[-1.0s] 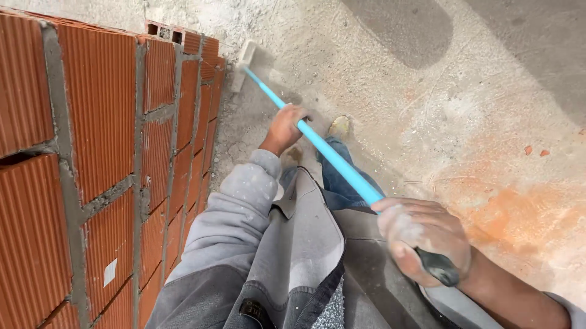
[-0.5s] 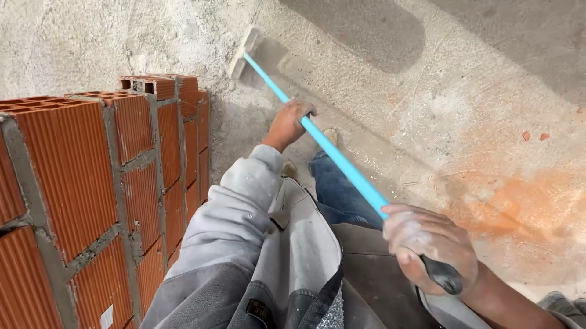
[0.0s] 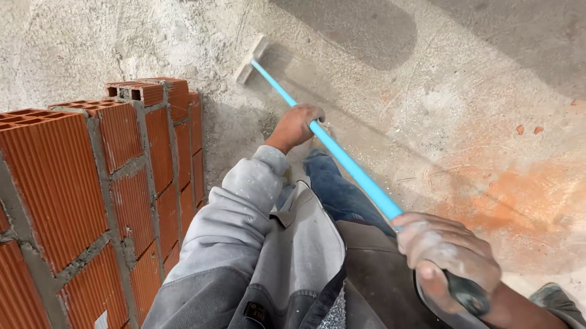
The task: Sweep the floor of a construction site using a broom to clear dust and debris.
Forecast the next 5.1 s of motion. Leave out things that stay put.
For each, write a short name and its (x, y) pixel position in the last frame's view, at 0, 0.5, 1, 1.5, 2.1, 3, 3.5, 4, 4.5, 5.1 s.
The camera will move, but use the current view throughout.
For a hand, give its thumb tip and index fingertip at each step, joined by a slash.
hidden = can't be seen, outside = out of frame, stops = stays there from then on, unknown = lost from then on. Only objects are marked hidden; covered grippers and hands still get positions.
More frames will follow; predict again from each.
broom with blue handle: (328, 142) (328, 183) (291, 246) (276, 251) (315, 260) (389, 216) (433, 253) (480, 316) (464, 313) (482, 321)
left hand: (328, 131)/(326, 127) (327, 170)/(330, 166) (316, 215)/(323, 203) (289, 230)/(293, 220) (325, 227)/(328, 218) (364, 185)/(370, 181) (397, 224)/(402, 222) (436, 283)/(439, 282) (415, 273)/(418, 272) (432, 280)/(436, 280)
right hand: (433, 271)/(437, 278) (477, 328)/(482, 321) outside outside outside outside outside outside outside outside

